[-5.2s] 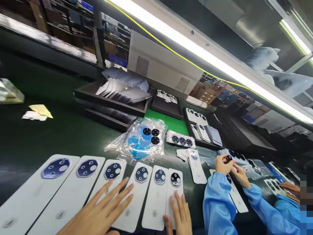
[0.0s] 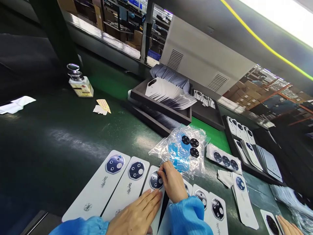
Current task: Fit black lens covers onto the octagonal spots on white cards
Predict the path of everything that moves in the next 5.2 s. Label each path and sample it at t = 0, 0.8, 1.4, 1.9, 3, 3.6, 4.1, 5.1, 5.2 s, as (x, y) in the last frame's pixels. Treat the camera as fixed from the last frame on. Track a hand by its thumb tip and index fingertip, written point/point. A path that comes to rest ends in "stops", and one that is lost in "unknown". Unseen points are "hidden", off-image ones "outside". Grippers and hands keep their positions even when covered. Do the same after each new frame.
blue protective film pieces: (164, 186) (147, 172) (145, 167) (148, 176) (145, 170) (156, 173) (166, 177) (169, 150) hidden
left hand: (156, 222)/(162, 202) (142, 212)/(150, 196) (128, 204)/(139, 189) (130, 203)/(138, 189) (131, 207)/(139, 190) (128, 204)/(141, 191) (120, 205)/(145, 188) (102, 202)/(114, 183) (104, 201)/(116, 183)
right hand: (161, 169)/(160, 173) (140, 162)/(141, 161) (141, 160)/(140, 163) (144, 161)/(142, 164) (141, 161)/(139, 162) (142, 162)/(140, 162) (162, 162)/(161, 167) (143, 146)/(141, 150) (132, 151)/(129, 152)

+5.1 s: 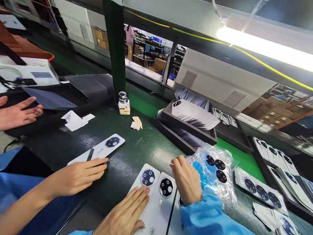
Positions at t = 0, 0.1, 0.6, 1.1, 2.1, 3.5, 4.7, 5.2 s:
white card with octagonal spot: (140, 195) (140, 195) (140, 195) (140, 195) (140, 195) (140, 195) (137, 202) (140, 207)
left hand: (144, 216)/(150, 198) (144, 215)/(151, 199) (141, 211)/(151, 198) (143, 214)/(150, 196) outside/(164, 214) outside (138, 188)/(152, 165) (146, 189)/(151, 174)
right hand: (173, 164)/(171, 167) (163, 168)/(160, 169) (152, 170)/(151, 171) (152, 175)/(148, 176) (206, 173)/(199, 172) (218, 176)/(219, 172) unknown

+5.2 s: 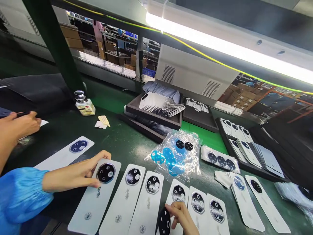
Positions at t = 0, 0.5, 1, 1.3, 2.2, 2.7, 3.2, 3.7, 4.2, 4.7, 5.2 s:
white card with octagonal spot: (96, 196) (165, 197) (174, 191) (174, 190) (174, 194) (174, 195) (174, 196) (174, 197) (172, 199) (168, 198) (167, 198)
black round lens cover: hidden (203, 194) (196, 187) (194, 186) (194, 182) (182, 180) (179, 181) (179, 181) (179, 181) (176, 181) (176, 179)
left hand: (102, 178)/(109, 164) (169, 185)/(167, 161) (179, 178)/(176, 162) (181, 176)/(176, 162) (179, 176)/(176, 163) (179, 179)/(179, 164) (178, 181)/(180, 165) (179, 181)/(180, 164) (174, 180)/(176, 165) (172, 172)/(171, 163) (173, 171)/(172, 162)

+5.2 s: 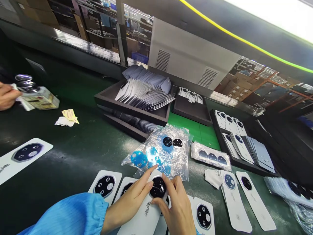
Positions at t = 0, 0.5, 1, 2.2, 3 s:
white card with octagonal spot: (147, 209) (147, 209) (148, 209) (146, 211) (136, 225)
black round lens cover: (157, 188) (157, 187) (158, 187) (157, 189) (149, 200)
left hand: (153, 179)/(156, 165) (153, 178)/(156, 164) (153, 179)/(156, 165) (158, 197)/(158, 167) (158, 185)/(151, 186)
right hand: (156, 191)/(161, 173) (163, 194)/(163, 177) (171, 188)/(168, 180) (170, 192)/(166, 185) (162, 202)/(160, 195)

